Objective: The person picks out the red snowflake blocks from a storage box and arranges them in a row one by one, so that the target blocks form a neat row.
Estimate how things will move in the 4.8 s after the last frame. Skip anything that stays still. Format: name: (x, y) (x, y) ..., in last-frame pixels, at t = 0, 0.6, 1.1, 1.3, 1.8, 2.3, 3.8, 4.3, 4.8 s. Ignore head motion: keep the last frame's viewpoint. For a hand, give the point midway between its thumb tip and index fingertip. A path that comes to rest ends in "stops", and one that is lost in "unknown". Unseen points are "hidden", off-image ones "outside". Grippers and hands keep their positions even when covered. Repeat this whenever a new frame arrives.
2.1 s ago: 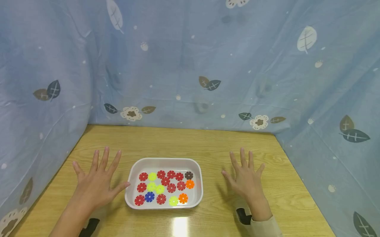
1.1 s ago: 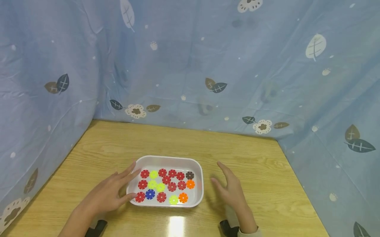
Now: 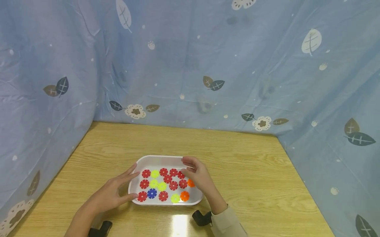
red snowflake block: (181, 175) (181, 175) (181, 175) (181, 175) (182, 174) (181, 175) (181, 171) (181, 169) (198, 159)
right hand: (182, 165) (178, 167) (181, 171) (182, 172) (182, 173) (183, 175) (178, 174) (181, 169) (199, 160)

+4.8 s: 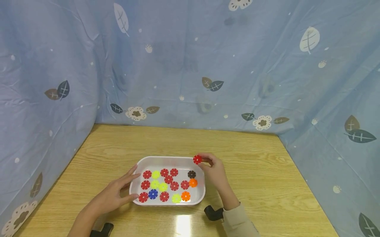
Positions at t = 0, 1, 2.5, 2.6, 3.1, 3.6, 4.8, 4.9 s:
red snowflake block: (198, 159) (212, 154) hidden hidden (210, 155) stops
right hand: (199, 160) (214, 154) (206, 157) (205, 158) (197, 163) (187, 163) (180, 182) (181, 183)

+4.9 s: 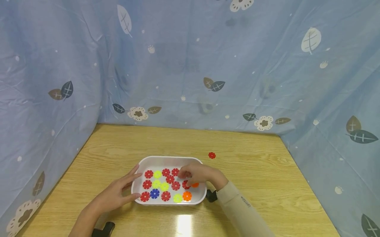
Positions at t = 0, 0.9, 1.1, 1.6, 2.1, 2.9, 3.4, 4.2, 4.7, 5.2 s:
red snowflake block: (186, 185) (186, 185) (186, 185) (185, 185) (184, 184) (182, 183) (187, 174) (207, 156) (220, 153) (220, 154)
right hand: (183, 184) (187, 187) (186, 188) (185, 188) (185, 187) (182, 184) (187, 175) (209, 156) (222, 153) (222, 153)

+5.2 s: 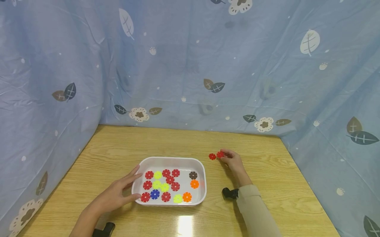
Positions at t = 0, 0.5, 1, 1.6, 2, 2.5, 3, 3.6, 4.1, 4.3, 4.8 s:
right hand: (222, 154) (222, 156) (223, 155) (216, 155) (204, 159) (188, 165) (176, 173) (175, 185) (175, 188) stops

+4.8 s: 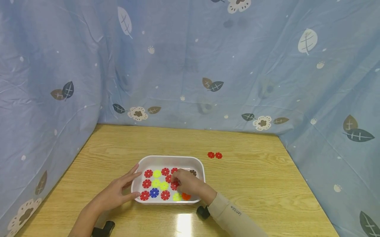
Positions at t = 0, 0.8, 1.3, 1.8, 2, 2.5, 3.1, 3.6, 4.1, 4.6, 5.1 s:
red snowflake block: (175, 186) (175, 186) (174, 186) (172, 180) (174, 177) (188, 165) (207, 158) (219, 157) (226, 155) stops
right hand: (175, 188) (174, 189) (173, 187) (174, 180) (176, 178) (189, 166) (209, 158) (221, 157) (229, 154) stops

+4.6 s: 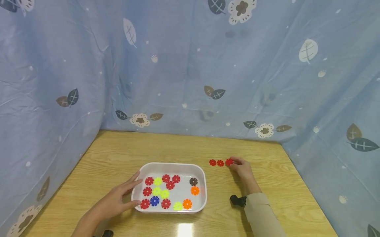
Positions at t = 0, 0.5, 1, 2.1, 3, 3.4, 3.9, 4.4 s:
right hand: (232, 162) (231, 163) (232, 161) (193, 170) (164, 194) (166, 202) (166, 204) (165, 206)

